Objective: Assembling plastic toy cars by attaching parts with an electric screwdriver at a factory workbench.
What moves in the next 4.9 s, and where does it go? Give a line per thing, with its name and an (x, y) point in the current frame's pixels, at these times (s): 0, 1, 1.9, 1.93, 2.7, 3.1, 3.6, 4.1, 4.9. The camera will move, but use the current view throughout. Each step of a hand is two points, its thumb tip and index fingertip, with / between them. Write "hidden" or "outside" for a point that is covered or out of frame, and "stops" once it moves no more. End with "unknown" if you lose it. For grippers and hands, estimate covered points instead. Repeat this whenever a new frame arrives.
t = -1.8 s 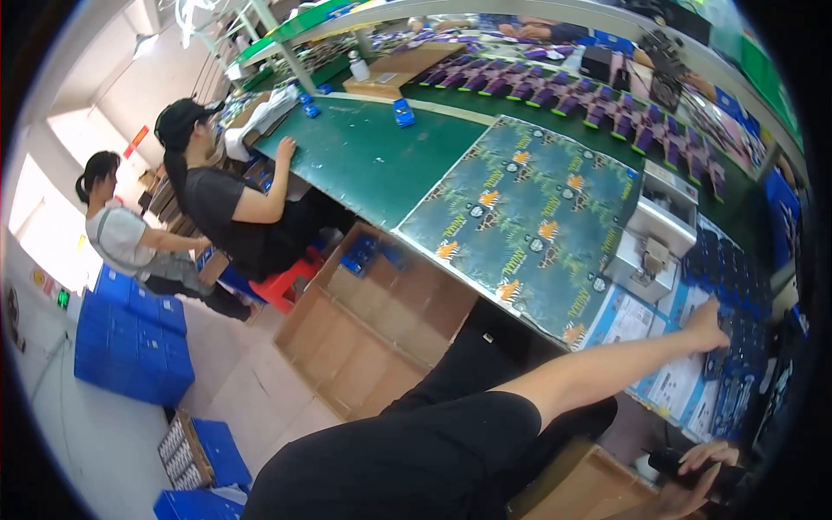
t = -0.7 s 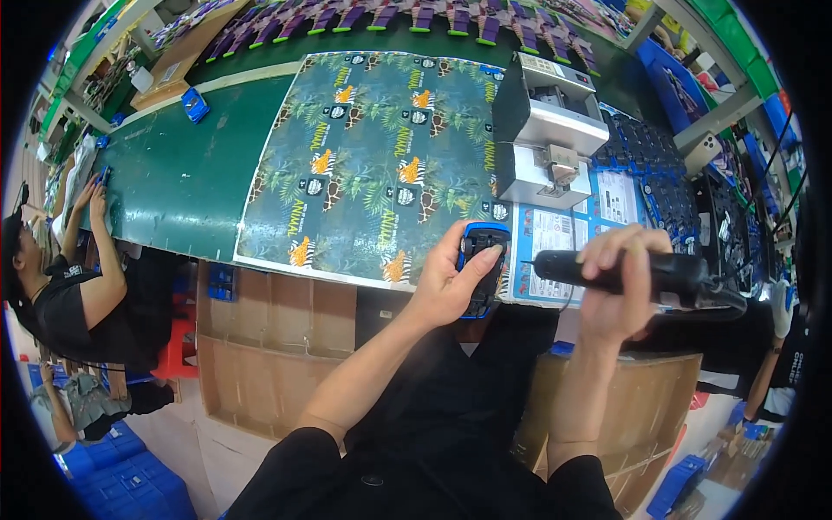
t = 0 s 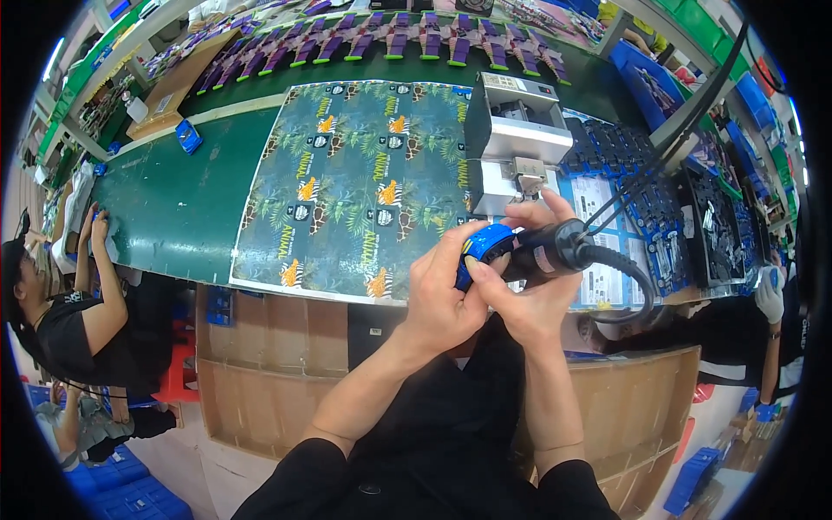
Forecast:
black electric screwdriver: (546, 252) (626, 217) (607, 248) (606, 249) (571, 278) (581, 311) (602, 165) (602, 286) (550, 288)
blue toy car: (484, 253) (469, 261) (465, 267) (464, 266) (468, 254) (464, 278) (454, 274) (445, 271) (412, 282)
left hand: (495, 259)/(485, 225) (474, 241)/(482, 247) (495, 253)/(493, 249) (495, 253)/(493, 248) (495, 256)/(491, 247) (488, 254)/(486, 244) (460, 259)/(462, 225) (466, 255)/(461, 215) (487, 252)/(478, 216)
right hand: (476, 271)/(541, 192) (642, 195)/(636, 189) (658, 229)/(633, 223) (653, 235)/(630, 227) (571, 298)/(572, 263) (603, 346)/(602, 296) (580, 124)/(585, 137) (629, 269)/(611, 259) (575, 299)/(569, 270)

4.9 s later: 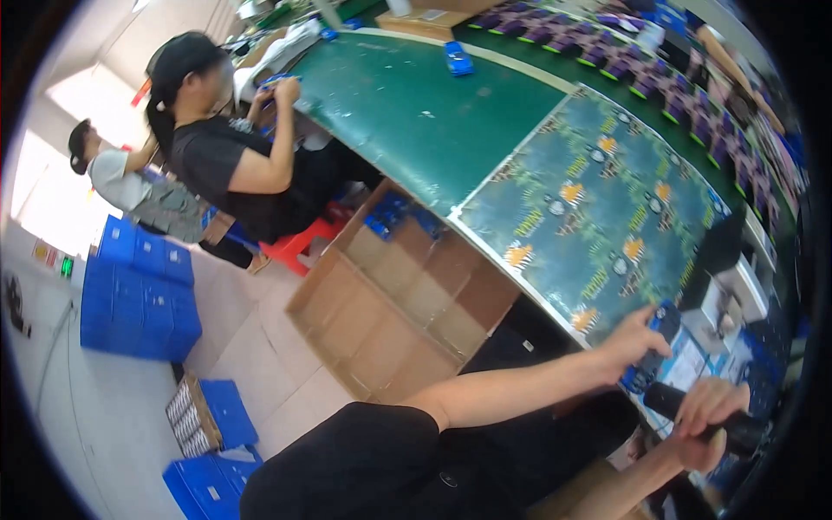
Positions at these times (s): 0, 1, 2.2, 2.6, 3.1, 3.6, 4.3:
black electric screwdriver: (705, 416) (722, 394) (716, 397) (718, 415) hidden hidden (774, 352)
blue toy car: (650, 348) (658, 310) (501, 149) (401, 53) hidden hidden hidden
blue toy car: hidden hidden hidden hidden (739, 381) (726, 385) (626, 344)
left hand: (668, 350)/(676, 314) (618, 230)/(652, 258) (504, 207)/(513, 135) (540, 213)/(537, 173) (711, 407)/(725, 373) (728, 385)/(730, 349) (635, 309)/(646, 307)
right hand: (714, 436)/(720, 411) (735, 368)/(736, 374) (728, 377)/(727, 380) (732, 396)/(731, 400) unknown

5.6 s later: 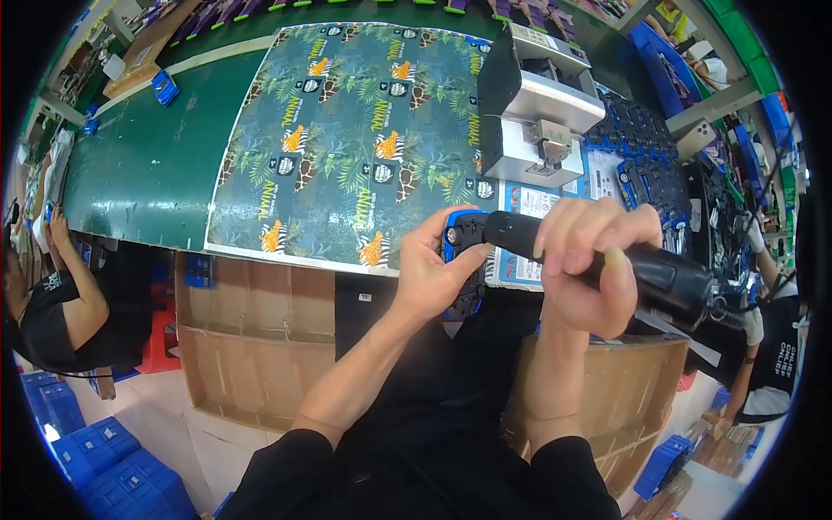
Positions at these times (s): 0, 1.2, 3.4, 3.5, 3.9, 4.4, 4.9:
black electric screwdriver: (601, 260) (643, 120) (572, 275) (572, 275) (574, 284) (619, 262) (613, 252)
blue toy car: (464, 263) (431, 210) (441, 207) (442, 207) (442, 207) (426, 189) (255, 150)
left hand: (487, 245)/(481, 217) (450, 210)/(437, 171) (463, 206)/(451, 173) (463, 205)/(451, 173) (457, 187)/(452, 171) (376, 135)/(445, 147) (264, 186)/(255, 125)
right hand: (608, 261)/(617, 239) (619, 72)/(614, 103) (569, 273)/(567, 254) (571, 274)/(567, 254) (570, 284)/(567, 259) (619, 235)/(620, 235) (617, 224)/(620, 228)

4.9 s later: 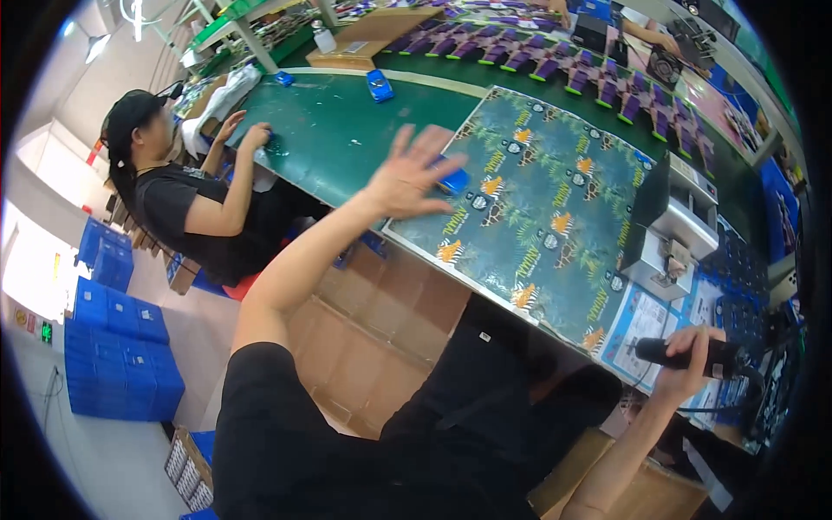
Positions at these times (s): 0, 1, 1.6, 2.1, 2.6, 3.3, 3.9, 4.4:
black electric screwdriver: (689, 355) hidden (710, 454) (729, 277) (729, 247) (697, 327) (684, 324) (738, 283)
blue toy car: (449, 177) (301, 86) stops
blue toy car: hidden (719, 312) (727, 326) (580, 305) (585, 313) (588, 321) (585, 322) (575, 280)
left hand: (450, 208)/(462, 159) (726, 315)/(706, 301) (725, 345)/(729, 305) (596, 280)/(597, 280) (604, 298)/(605, 290) (609, 312)/(611, 300) (605, 317)/(609, 297) (587, 278)/(585, 253)
right hand: (699, 332)/(700, 337) (698, 513)/(716, 490) unknown

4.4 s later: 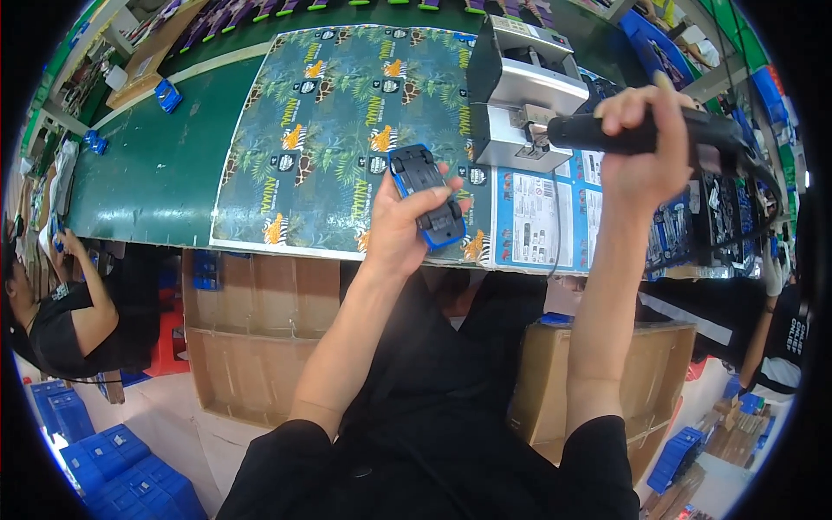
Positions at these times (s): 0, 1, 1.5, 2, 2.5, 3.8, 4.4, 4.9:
black electric screwdriver: (643, 133) (626, 179) (579, 227) (553, 229) (556, 232) (605, 211) stops
blue toy car: (426, 196) (441, 199) (437, 200) (438, 195) (438, 196) (420, 204) (424, 200) (421, 177)
left hand: (438, 189)/(427, 161) (458, 199)/(444, 166) (456, 199)/(446, 168) (452, 194)/(449, 165) (454, 192)/(449, 164) (412, 180)/(441, 166) (418, 182)/(439, 157) (368, 131)/(425, 139)
right hand: (658, 93)/(649, 85) (662, 138)/(634, 125) (613, 205)/(585, 193) (560, 242)/(572, 212) (564, 243)/(573, 215) (582, 180)/(587, 185) (587, 184)/(593, 187) (592, 182)/(596, 185)

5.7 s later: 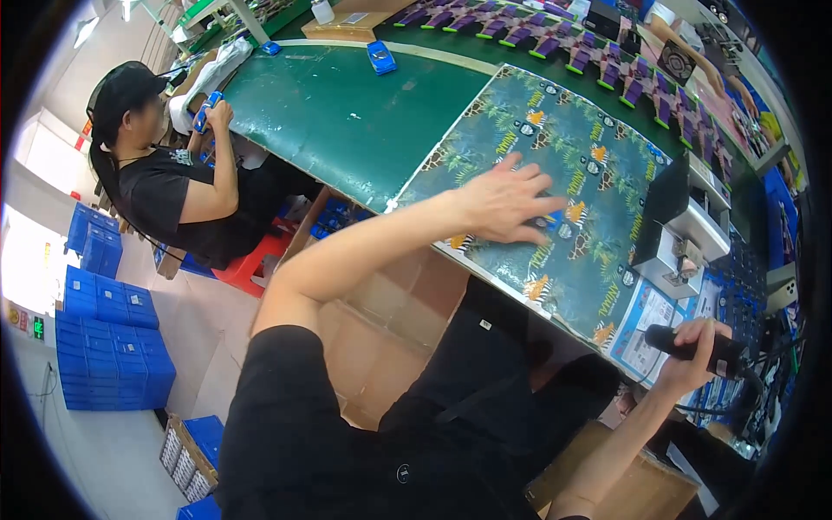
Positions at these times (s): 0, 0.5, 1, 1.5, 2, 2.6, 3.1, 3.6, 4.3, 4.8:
black electric screwdriver: (695, 348) (693, 346) (706, 397) (708, 497) (707, 473) (710, 336) (724, 331) stops
blue toy car: (549, 218) (328, 118) (308, 117) stops
blue toy car: hidden hidden hidden (719, 318) (732, 339) (600, 323) (618, 322) (611, 335) (608, 339) (599, 286)
left hand: (538, 246)/(561, 206) (355, 146)/(318, 110) (488, 251)/(500, 236) (726, 316)/(707, 304) (735, 351)/(736, 322) (618, 308)/(620, 302) (623, 335)/(622, 320) (620, 339)/(626, 317) (619, 340)/(630, 315) (620, 284)/(621, 263)
right hand: (706, 324)/(707, 329) (701, 323)/(702, 330) (724, 394)/(725, 386) unknown

